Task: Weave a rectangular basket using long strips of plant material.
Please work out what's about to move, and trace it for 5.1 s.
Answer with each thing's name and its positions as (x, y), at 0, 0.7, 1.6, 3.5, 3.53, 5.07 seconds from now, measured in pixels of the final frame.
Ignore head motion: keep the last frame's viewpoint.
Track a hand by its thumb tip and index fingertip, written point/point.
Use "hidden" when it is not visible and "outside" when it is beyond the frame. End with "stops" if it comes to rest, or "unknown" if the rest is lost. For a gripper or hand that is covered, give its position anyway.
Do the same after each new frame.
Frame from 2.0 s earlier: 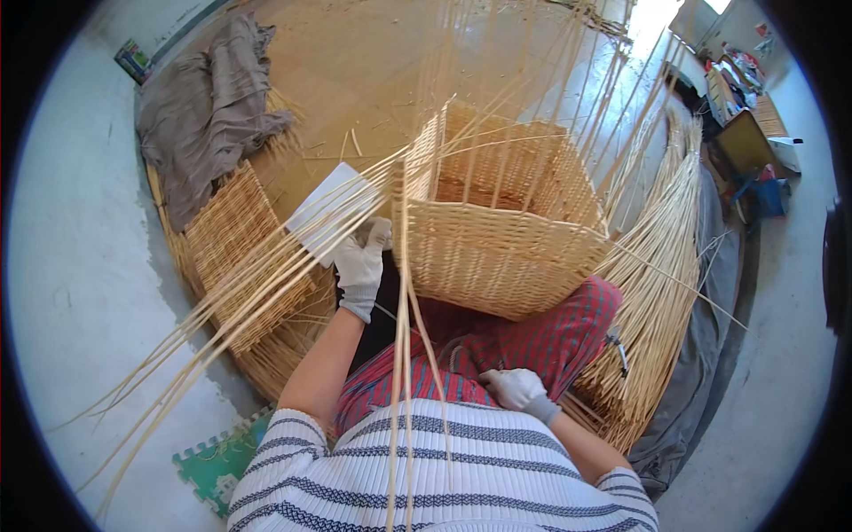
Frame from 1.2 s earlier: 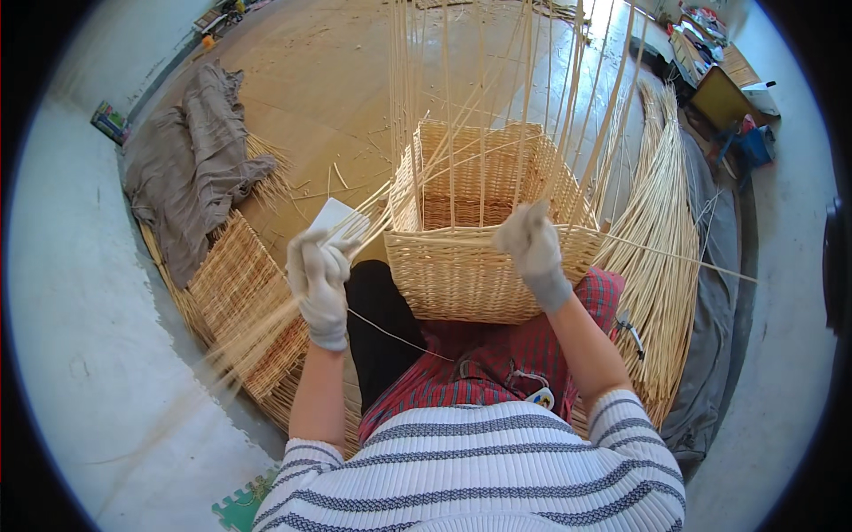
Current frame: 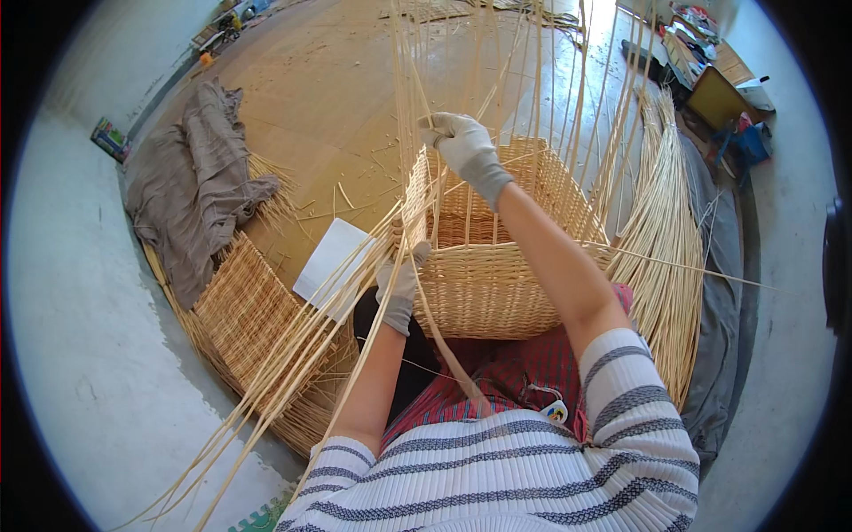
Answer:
bunch of long weaving strips: (309, 332) (318, 325) (318, 325) (325, 321) (320, 330) (315, 336)
single long weaving strip: (439, 186) (617, 241) (635, 252) hidden hidden hidden
left hand: (416, 243)/(402, 228) (447, 251)/(451, 240) (479, 219)/(470, 227) (404, 289)/(393, 274) (405, 288)/(393, 271) (447, 238)/(445, 229)
right hand: (419, 138)/(414, 127) (555, 246)/(555, 238) (577, 237)/(572, 238) (408, 208)/(434, 194) (407, 207)/(432, 190) (482, 196)/(480, 168)

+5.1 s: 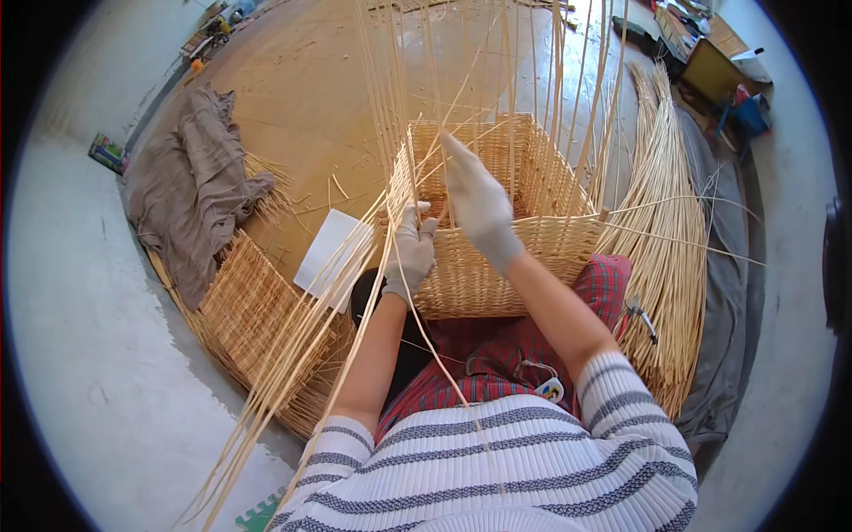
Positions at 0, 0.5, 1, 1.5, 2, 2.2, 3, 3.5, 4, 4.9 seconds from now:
bunch of long weaving strips: (306, 326) (306, 326) (306, 326) (306, 326) (306, 326) (306, 326) (299, 329) (284, 273) (316, 310) (315, 319)
single long weaving strip: hidden hidden hidden hidden hidden hidden (400, 362) (434, 256) (591, 231) (444, 124)
left hand: (432, 220)/(430, 211) (432, 216)/(431, 225) (439, 212)/(435, 222) (475, 208)/(472, 197) (521, 236)/(522, 201) (524, 242)/(549, 205) (365, 293)/(359, 279) (297, 226)/(309, 207) (426, 249)/(387, 221) (414, 220)/(403, 209)
right hand: (462, 175)/(458, 147) (441, 193)/(449, 138) (457, 174)/(476, 130) (550, 223)/(549, 216) (585, 229)/(596, 211) (585, 173)/(585, 145) (372, 383)/(357, 362) (466, 275)/(462, 278) (509, 225)/(504, 218) (434, 138)/(431, 84)

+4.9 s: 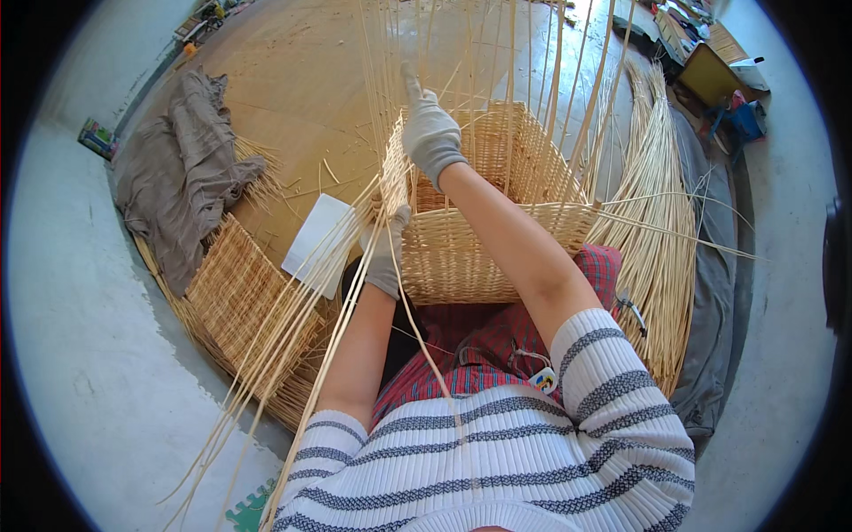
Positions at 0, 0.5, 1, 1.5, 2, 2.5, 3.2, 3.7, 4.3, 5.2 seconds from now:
rectangular wicker basket: (485, 207) (470, 207) (469, 202) (470, 207) (489, 197) (496, 194) (483, 196) (483, 196) (474, 195) (499, 201)
bunch of long weaving strips: (296, 313) (281, 303) (281, 303) (281, 303) (281, 303) (281, 303) (281, 303) (301, 320) (301, 293) (288, 316)
single long weaving strip: (426, 106) (591, 216) (489, 203) (504, 182) (629, 219) (626, 193) (629, 228) hidden hidden hidden
left hand: (394, 207)/(382, 196) (421, 216)/(421, 210) (445, 199)/(444, 205) (492, 188)/(486, 198) (523, 187)/(526, 165) (551, 192)/(542, 176) (573, 154)/(569, 131) (381, 259)/(364, 243) (373, 256)/(359, 234) (372, 250)/(362, 249)
right hand: (415, 121)/(413, 66) (516, 213)/(519, 205) (532, 186)/(532, 172) (525, 145)/(522, 121) (616, 198)/(618, 196) (634, 197)/(644, 180) (545, 192)/(568, 179) (509, 205)/(492, 181) (379, 192)/(402, 151) (400, 194)/(402, 195)

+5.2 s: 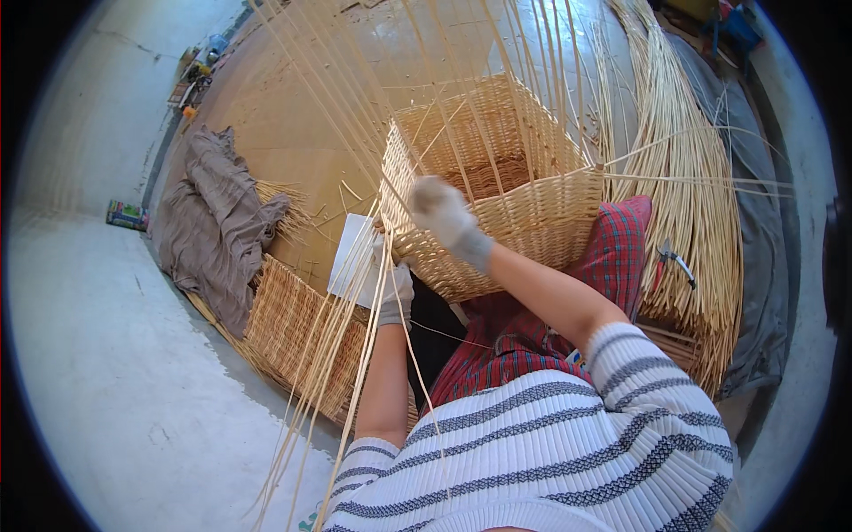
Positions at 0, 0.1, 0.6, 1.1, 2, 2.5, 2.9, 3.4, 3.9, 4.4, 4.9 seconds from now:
rectangular wicker basket: (490, 193) (490, 193) (445, 205) (445, 208) (458, 205) (468, 196) (445, 212) (427, 218) (435, 204) (457, 201) (460, 196)
single long weaving strip: (399, 199) (493, 184) (444, 208) (611, 207) (580, 165) (658, 178) hidden hidden hidden hidden hidden
left hand: (404, 255)/(394, 257) (393, 270)/(385, 262) (423, 214)/(427, 209) (423, 204)/(415, 184) (519, 204)/(528, 162) (526, 204)/(535, 170) (390, 259)/(375, 264) (397, 274)/(388, 250) (407, 239)/(399, 212) (412, 219)/(395, 209) (435, 216)/(428, 204)
right hand: (402, 203)/(409, 202) (451, 198)/(438, 225) (455, 198)/(452, 158) (528, 196)/(518, 193) (594, 174)/(590, 167) (628, 197)/(625, 173) (442, 294)/(425, 288) (359, 315)/(346, 301) (472, 252)/(469, 255) (373, 137)/(358, 108) (522, 195)/(521, 182)

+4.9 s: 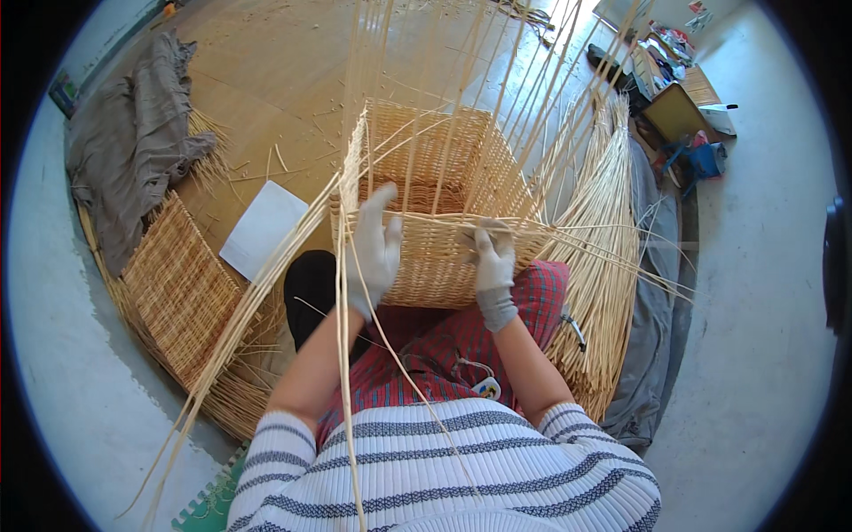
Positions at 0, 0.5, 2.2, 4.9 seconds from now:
bunch of long weaving strips: (253, 299) (253, 299) (266, 275) (272, 296)
left hand: (395, 218)/(392, 204) (434, 223)/(457, 193) (307, 243)/(317, 242) (315, 249)/(328, 235)
right hand: (478, 231)/(480, 220) (507, 216)/(518, 200) (391, 215)/(374, 195) (324, 296)/(314, 276)

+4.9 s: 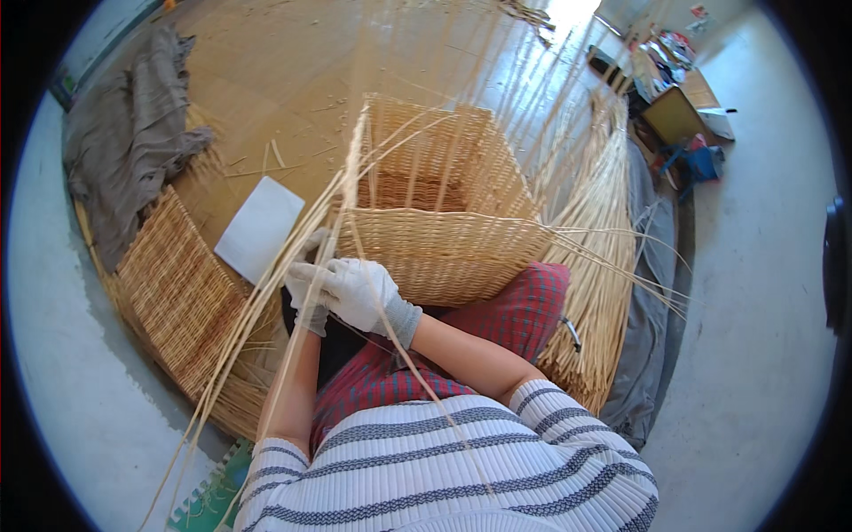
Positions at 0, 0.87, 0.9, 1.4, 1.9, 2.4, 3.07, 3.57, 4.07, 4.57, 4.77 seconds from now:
rectangular wicker basket: (437, 205) (431, 203) (427, 203) (438, 208) (443, 208) (431, 206) (451, 205) (451, 205) (456, 201) (443, 201) (438, 198)
bunch of long weaving strips: (266, 293) (264, 301) (261, 302) (248, 285) (248, 285) (248, 285) (263, 285) (260, 282) (265, 290) stops
left hand: (309, 246)/(322, 232) (353, 203)/(341, 183) (353, 202)/(339, 183) (414, 197)/(404, 203) (447, 231)/(475, 203) (497, 234)/(523, 214) (340, 233)/(338, 207) (336, 226)/(335, 215) (357, 231)/(355, 200) (373, 211)/(370, 182) (381, 205)/(379, 180)
right hand: (318, 293)/(308, 273) (437, 199)/(449, 170) (447, 225)/(456, 201) (444, 141)/(443, 99) (550, 183)/(559, 161) (557, 230)/(567, 216) (349, 141)/(398, 145) (385, 157)/(374, 126) (463, 193)/(441, 208) (413, 211)/(413, 197) (430, 205)/(430, 192)

